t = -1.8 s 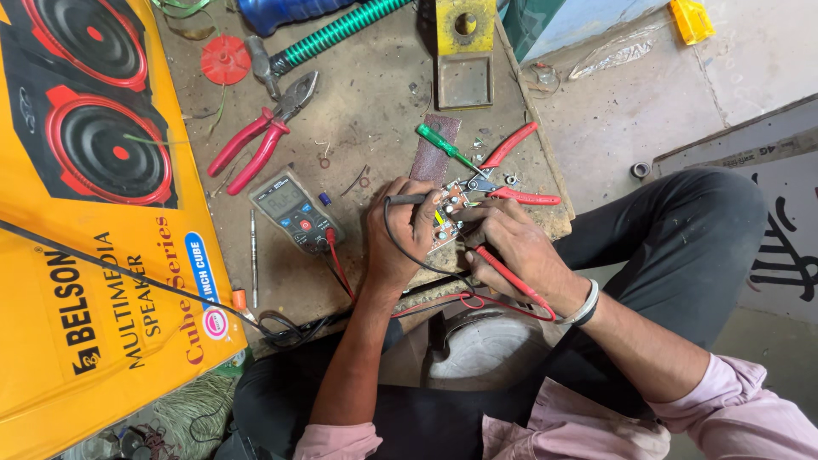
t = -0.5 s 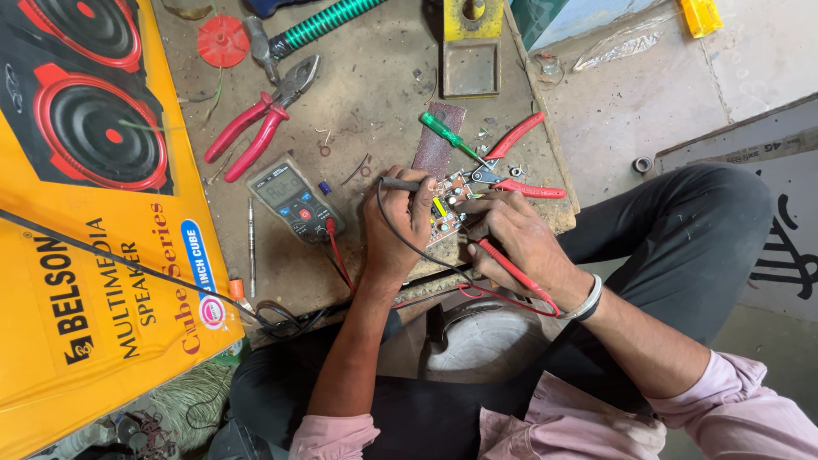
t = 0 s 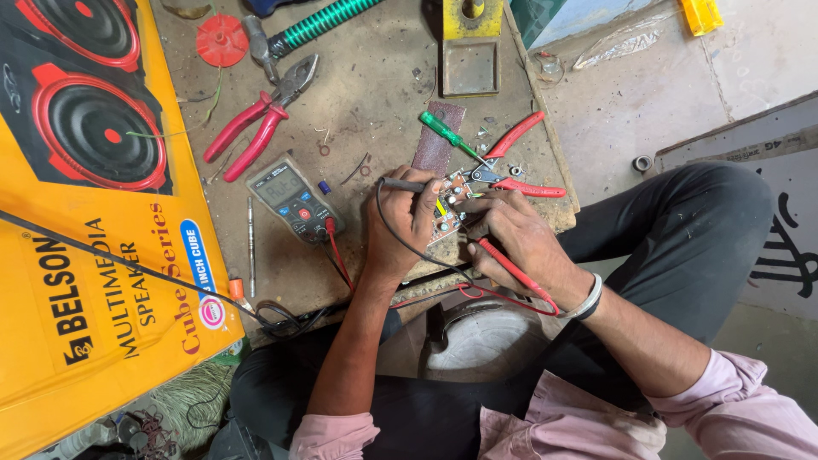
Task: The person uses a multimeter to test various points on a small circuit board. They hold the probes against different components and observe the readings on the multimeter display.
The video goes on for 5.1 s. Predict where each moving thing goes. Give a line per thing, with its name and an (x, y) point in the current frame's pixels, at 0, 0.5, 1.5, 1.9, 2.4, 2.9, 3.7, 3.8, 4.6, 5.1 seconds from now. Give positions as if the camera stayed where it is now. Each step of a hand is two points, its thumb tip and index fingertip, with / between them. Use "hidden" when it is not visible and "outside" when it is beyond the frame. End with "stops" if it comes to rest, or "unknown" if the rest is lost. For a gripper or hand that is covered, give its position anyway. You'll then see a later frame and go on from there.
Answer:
black multimeter probe: (406, 185) (403, 184) (403, 179) (404, 180) (405, 180) (408, 180) (423, 192) (420, 188) (426, 194) (407, 176)
left hand: (438, 180)/(434, 182) (437, 180)/(433, 182) (434, 180)/(435, 187) (435, 180)/(434, 185) (435, 180)/(434, 183) (437, 180)/(435, 183) (453, 198)/(450, 196) (452, 196)/(447, 196) (455, 200)/(450, 198) (440, 190)/(433, 196)

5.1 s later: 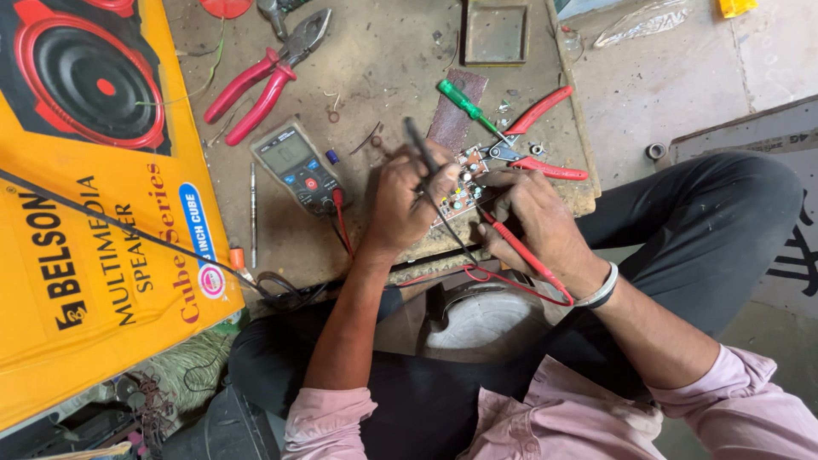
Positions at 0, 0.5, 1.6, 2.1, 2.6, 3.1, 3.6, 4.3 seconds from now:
black multimeter probe: (426, 153) (428, 162) (449, 165) (449, 165) (450, 161) (442, 157) (449, 166) (447, 168)
red multimeter probe: (511, 240) (511, 239) (528, 244) (500, 241) stops
left hand: (459, 170)/(451, 176) (457, 181)/(451, 176) (467, 188)/(461, 173) (469, 185)/(462, 172) (469, 185)/(460, 172) (464, 179)/(457, 175) (467, 192)/(461, 183) (467, 190)/(464, 188)
right hand: (483, 233)/(507, 215) (483, 232)/(505, 215) (497, 232)/(505, 216) (486, 247)/(484, 224) (490, 242)/(490, 228) (489, 241)/(484, 224) (485, 247)/(484, 230) (486, 250)/(486, 230)

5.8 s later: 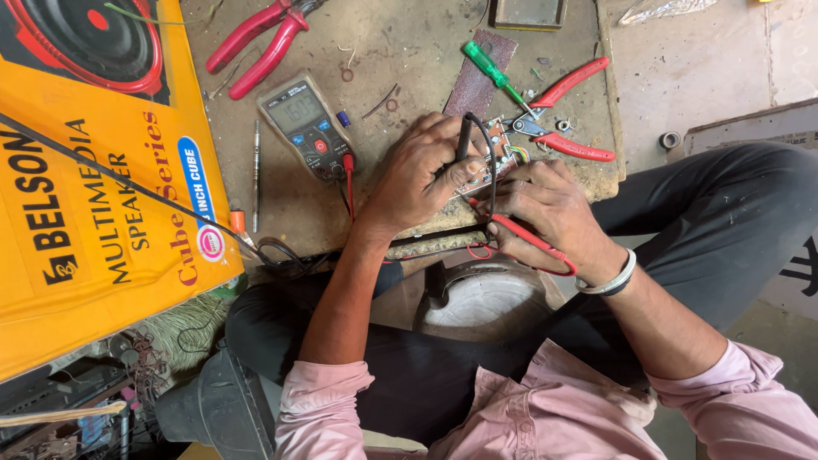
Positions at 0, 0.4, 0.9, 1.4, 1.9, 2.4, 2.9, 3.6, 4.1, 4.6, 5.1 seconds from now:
black multimeter probe: (463, 142) (462, 142) (478, 140) (475, 150) (474, 150) (473, 149) (471, 146) (469, 146) (473, 149) (477, 153) (480, 160)
left hand: (484, 169)/(475, 163) (485, 167)/(477, 164) (488, 172)/(478, 158) (488, 179)/(484, 172) (489, 176)/(487, 170) (486, 175)/(484, 170) (485, 174)/(479, 167) (482, 174)/(476, 169) (485, 178)/(481, 171) (486, 180)/(479, 170) (489, 188)/(477, 170)

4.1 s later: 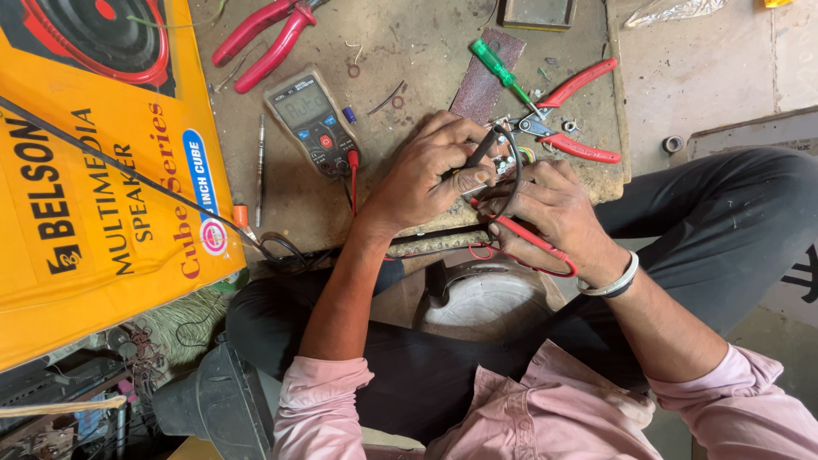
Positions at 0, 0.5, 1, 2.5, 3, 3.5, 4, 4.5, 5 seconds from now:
black multimeter probe: (482, 149) (485, 154) (488, 160) (485, 155) (484, 156) (481, 149) (472, 141) (464, 141) (452, 135)
left hand: (493, 179)/(489, 172) (494, 181)/(487, 170) (496, 189)/(485, 171) (493, 184)/(487, 166) (490, 184)/(489, 172) (490, 178)/(489, 172) (485, 172)/(474, 159) (479, 167)/(463, 161) (474, 153)/(460, 159)

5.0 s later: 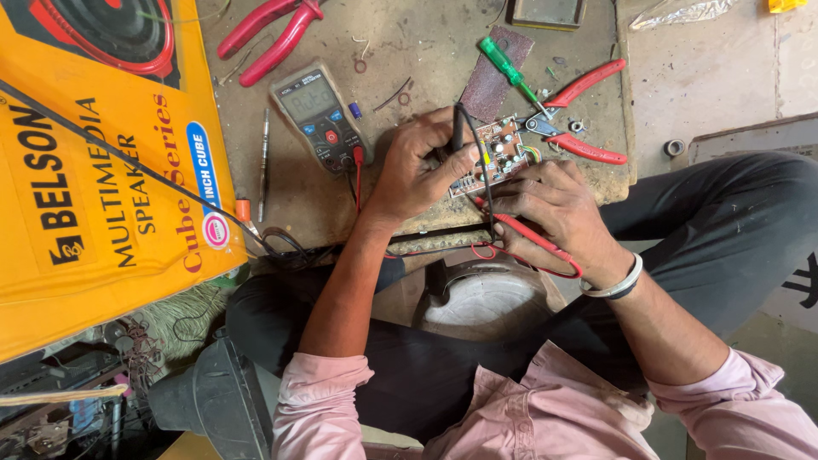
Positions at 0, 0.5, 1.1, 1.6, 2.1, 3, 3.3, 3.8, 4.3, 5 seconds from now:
left hand: (479, 150)/(465, 155) (488, 154)/(481, 157) (473, 151)/(496, 144) (480, 146)/(457, 148) (483, 156)/(461, 155) (477, 150)/(468, 129) (476, 149)/(467, 127) (478, 149)/(468, 137) (479, 150)/(468, 135) (473, 146)/(461, 145)

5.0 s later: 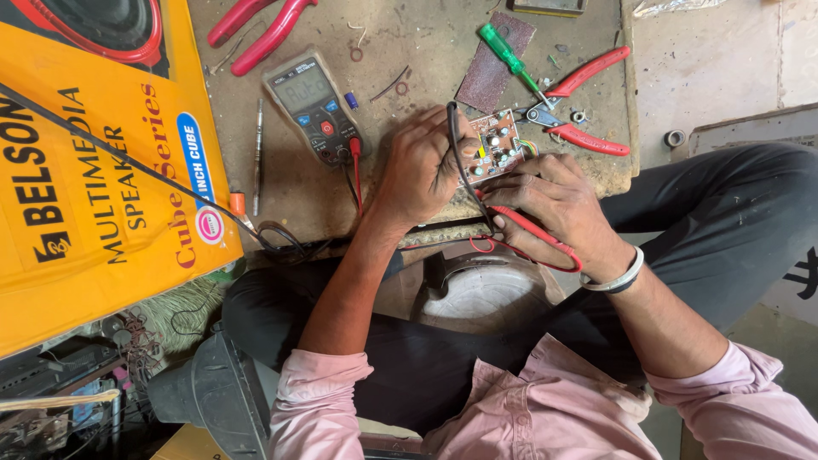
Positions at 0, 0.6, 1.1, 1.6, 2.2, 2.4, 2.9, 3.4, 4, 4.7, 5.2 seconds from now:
black multimeter probe: (454, 128) (463, 149) (469, 172) (458, 154) (460, 153) (459, 156) (461, 159) (459, 159) (459, 152) (455, 149) (458, 155)
left hand: (480, 141)/(467, 140) (490, 161)/(476, 151) (498, 172)/(476, 161) (491, 158)/(465, 155) (495, 160)/(466, 148) (493, 159)/(468, 147) (492, 165)/(467, 148) (490, 165)/(466, 147) (493, 166)/(457, 153) (490, 161)/(460, 152) (494, 160)/(464, 151)

